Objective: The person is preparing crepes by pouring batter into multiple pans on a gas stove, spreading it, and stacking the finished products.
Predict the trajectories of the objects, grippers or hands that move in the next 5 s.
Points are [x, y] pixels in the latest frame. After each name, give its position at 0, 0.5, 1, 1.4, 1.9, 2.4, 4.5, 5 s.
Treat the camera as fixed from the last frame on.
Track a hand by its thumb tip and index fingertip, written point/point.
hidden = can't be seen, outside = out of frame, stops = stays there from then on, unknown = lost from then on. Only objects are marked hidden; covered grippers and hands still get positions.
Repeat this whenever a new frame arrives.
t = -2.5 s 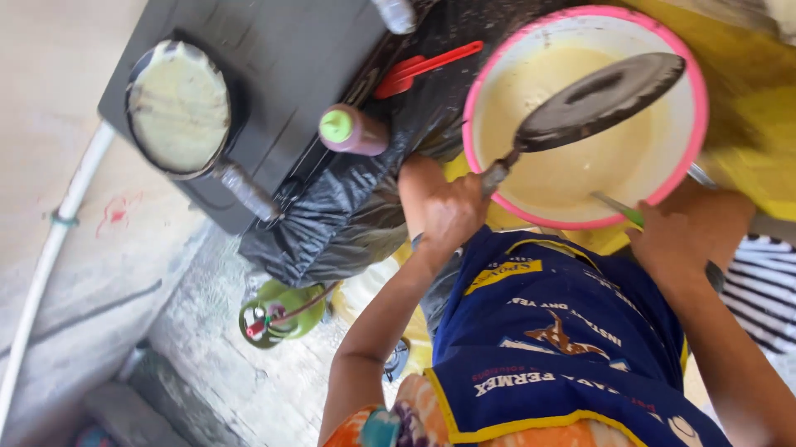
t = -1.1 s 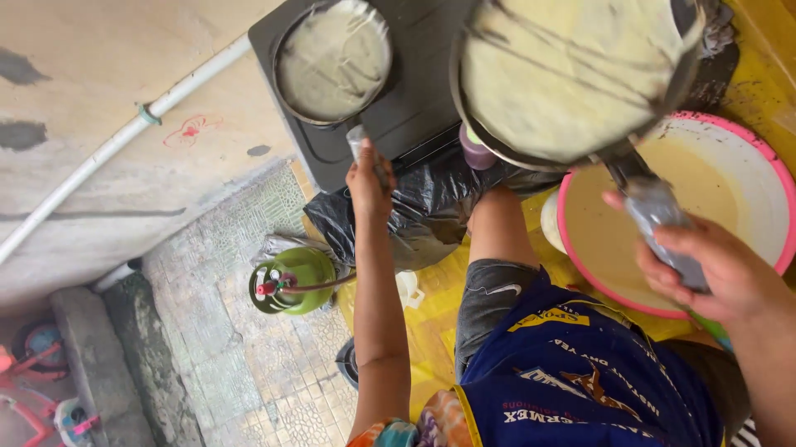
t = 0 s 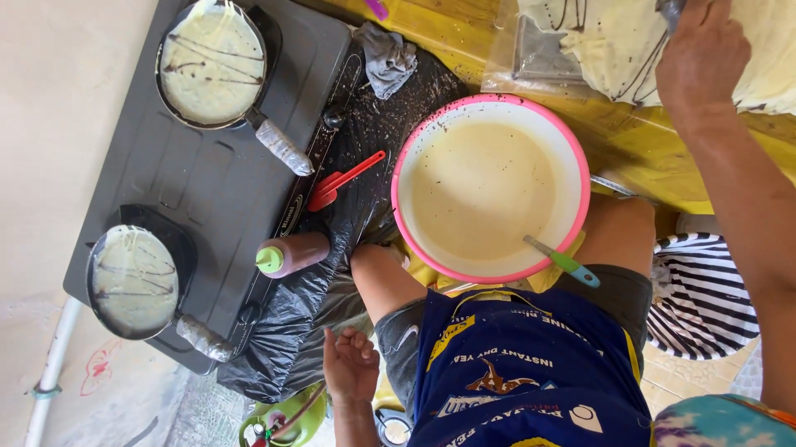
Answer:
black crepe pan with wrapped handle: [665, 5] [343, 101] [74, 370] [182, 317] [430, 255] [400, 234] [220, 176] [220, 176]
chocolate squeeze bottle with green cap: [295, 253] [295, 253] [295, 253] [312, 235] [500, 229] [567, 263] [307, 224] [307, 224]
crepe with chocolate stripes: [597, 25] hidden hidden hidden hidden hidden outside outside
left hand: [327, 329]/[351, 335] [456, 279]/[423, 228] [283, 416]/[290, 404] [306, 392]/[319, 400] [439, 335]/[432, 352] [416, 328]/[414, 344] outside outside
right hand: [692, 46]/outside [478, 192]/[463, 243] [316, 277]/[309, 220] [302, 253]/[307, 211] [473, 262]/[499, 213] [513, 263]/[534, 213] outside unknown

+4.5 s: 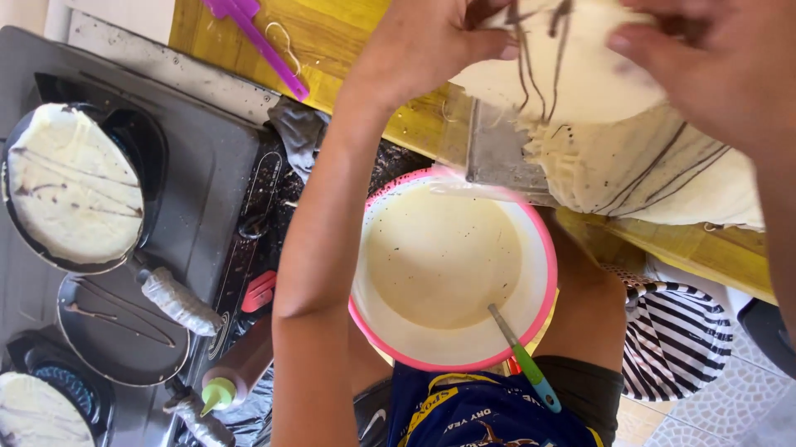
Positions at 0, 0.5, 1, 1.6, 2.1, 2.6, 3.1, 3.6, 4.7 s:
black crepe pan with wrapped handle: [124, 325] [124, 325] [124, 325] [124, 325] [123, 317] [203, 405] [379, 276] [386, 290] [434, 296]
metal ladle with green handle: [521, 354] [521, 354] [521, 354] [521, 354] [515, 345] [509, 335] [541, 322] [472, 332] [469, 360]
crepe with chocolate stripes: [566, 56] [583, 70] [591, 68] hidden hidden hidden hidden hidden hidden
left hand: [514, 48]/[474, 29] [509, 6]/outside [507, 46]/[480, 40] [203, 411]/outside [172, 399]/[203, 392] outside [358, 377]/[339, 390] [367, 375]/[367, 393] [398, 378]/[408, 398]

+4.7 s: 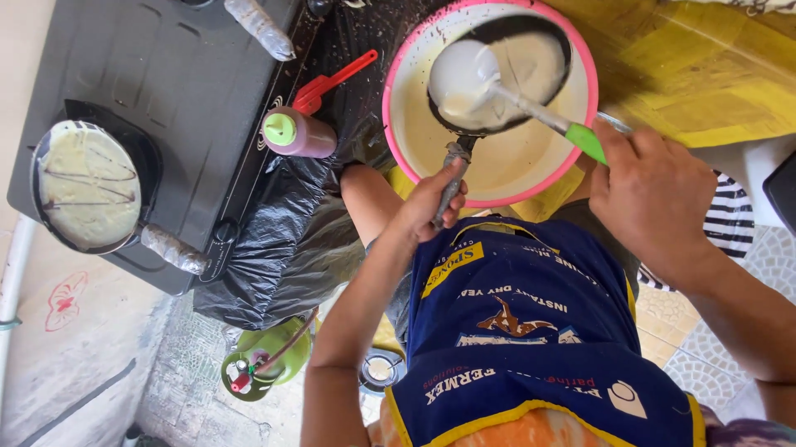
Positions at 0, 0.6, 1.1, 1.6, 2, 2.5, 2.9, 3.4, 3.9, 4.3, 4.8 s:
black crepe pan with wrapped handle: [500, 75] [523, 93] [555, 82] [473, 71] [447, 50] [450, 32] [479, 69] [484, 66] [400, 12] outside outside
metal ladle with green handle: [537, 112] [586, 81] [622, 70] [618, 102] [581, 133] [538, 174] [537, 180] [542, 179] stops
left hand: [457, 163]/[463, 190] [469, 195]/[446, 222] [481, 207]/[475, 227] [440, 190]/[425, 215] [422, 201]/[421, 215] [450, 190]/[448, 194] [433, 181]/[403, 195] [435, 183]/[414, 190] [407, 147]/[420, 173] outside/[270, 10] outside
right hand: [609, 163]/[597, 122] [633, 150]/[643, 119] [674, 157]/[690, 113] [661, 165]/[678, 133] [625, 187]/[628, 161] [567, 200]/[562, 194] [552, 191]/[554, 186] [428, 125]/[415, 97] outside/[207, 7] outside [652, 41]/[644, 5]

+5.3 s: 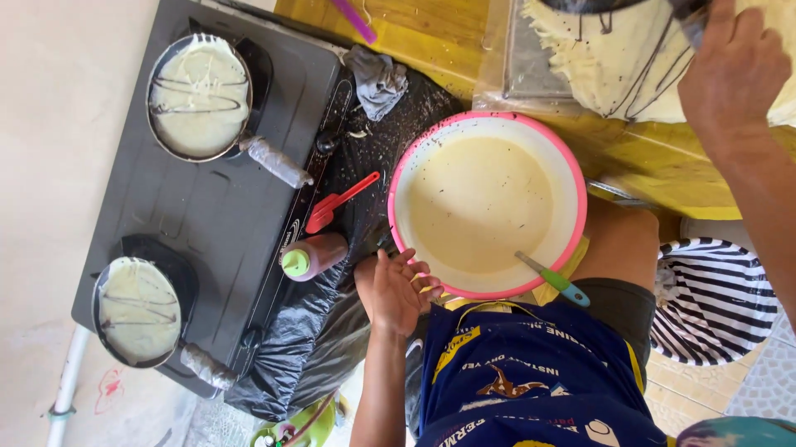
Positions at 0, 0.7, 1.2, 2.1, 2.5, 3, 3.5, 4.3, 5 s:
black crepe pan with wrapped handle: [603, 4] [183, 244] [227, 302] [464, 245] [292, 252] [295, 274] [431, 237] [431, 207] [408, 202]
chocolate squeeze bottle with green cap: [313, 256] [319, 242] [324, 230] [587, 252] [428, 218] [348, 252] [288, 277] stops
metal ladle with green handle: [550, 277] [550, 277] [550, 277] [550, 277] [550, 277] [550, 277] [538, 233] [567, 224] [509, 198]
left hand: [379, 253]/[414, 254] [362, 343]/[359, 355] [322, 387]/[326, 393] [460, 338]/[459, 343] [361, 355]/[358, 346] [361, 387]/[353, 384] [429, 324]/[422, 336] [415, 291]/[397, 304] [400, 276]/[407, 295]
right hand: [713, 60]/outside [350, 344]/[377, 320] [309, 246]/[327, 207] [544, 268]/[587, 215] [426, 242]/[413, 192] [375, 263]/[376, 237] [574, 250]/[581, 240] [643, 248]/[640, 212] [610, 237]/[589, 215]

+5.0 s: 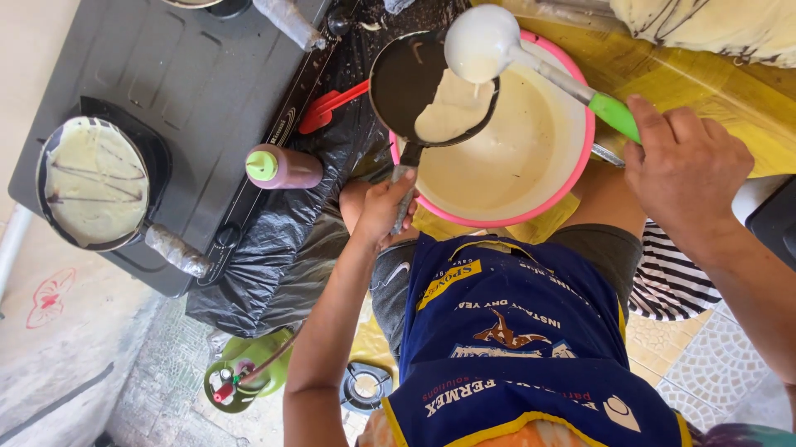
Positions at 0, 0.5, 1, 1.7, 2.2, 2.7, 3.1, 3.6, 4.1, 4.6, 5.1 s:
black crepe pan with wrapped handle: [94, 184] [94, 184] [94, 184] [94, 184] [94, 184] [94, 184] [94, 184] [94, 184] [3, 194] [319, 65] outside
black crepe pan with wrapped handle: [434, 89] [442, 66] [511, 122] [534, 95] [523, 106] [498, 129] [486, 116] [439, 142] [304, 41] [90, 194] [103, 186]
metal ladle with green handle: [553, 77] [536, 101] [574, 114] [594, 130] [571, 179] [552, 196] [547, 199] [562, 205] stops
left hand: [413, 173]/[415, 198] [463, 200]/[458, 199] [481, 194]/[464, 215] [480, 214]/[470, 220] [434, 183]/[413, 212] [439, 205]/[417, 223] [427, 195]/[412, 210] [383, 253]/[371, 240] [293, 198]/[300, 211] [173, 233]/[201, 237] [178, 298]/[190, 297]
right hand: [646, 131]/[633, 101] [648, 156]/[632, 132] [637, 174]/[644, 138] [662, 201]/[675, 165] [587, 186]/[609, 200] [562, 210]/[570, 220] [566, 214]/[559, 208] [303, 263]/[284, 239] [99, 254]/[120, 253] [469, 190]/[439, 185] [665, 75]/[667, 44]

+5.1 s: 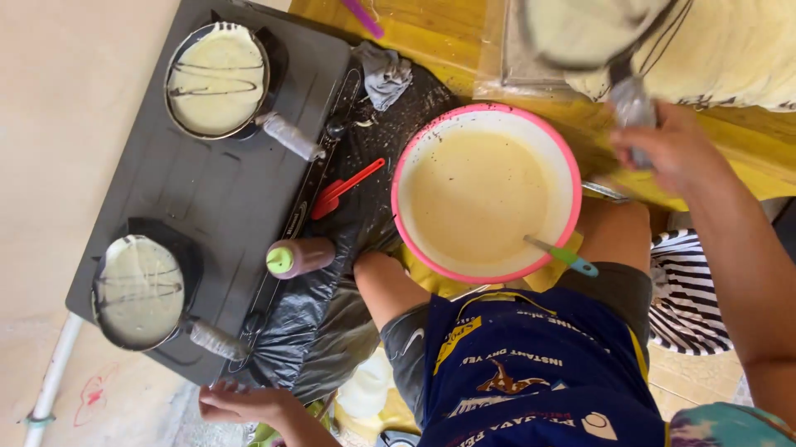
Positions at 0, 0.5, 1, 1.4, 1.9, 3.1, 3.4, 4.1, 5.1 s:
black crepe pan with wrapped handle: [595, 19] [643, 19] [277, 144] [146, 329] [317, 250] [264, 209] [64, 349] [429, 212] [437, 180]
chocolate squeeze bottle with green cap: [300, 257] [300, 257] [300, 257] [300, 257] [402, 189] [424, 199] [292, 258] stops
metal ladle with green handle: [558, 253] [558, 253] [558, 253] [558, 253] [558, 253] [558, 253] [558, 253] [542, 237] [512, 193]
left hand: [205, 393]/[215, 389] [260, 368]/[245, 370] [467, 281]/[418, 238] [303, 411]/[301, 405] [365, 354]/[368, 377] [354, 338]/[350, 340] [283, 431]/[302, 416] [429, 301]/[423, 324] [417, 251]/[415, 271]
right hand: [612, 138]/[610, 111] [678, 63]/[684, 10] [446, 222]/[413, 256] [334, 279]/[320, 222] [386, 202]/[396, 149] [417, 233]/[420, 181] [299, 281]/[289, 238] [566, 248]/[573, 251] [596, 221]/[573, 198]

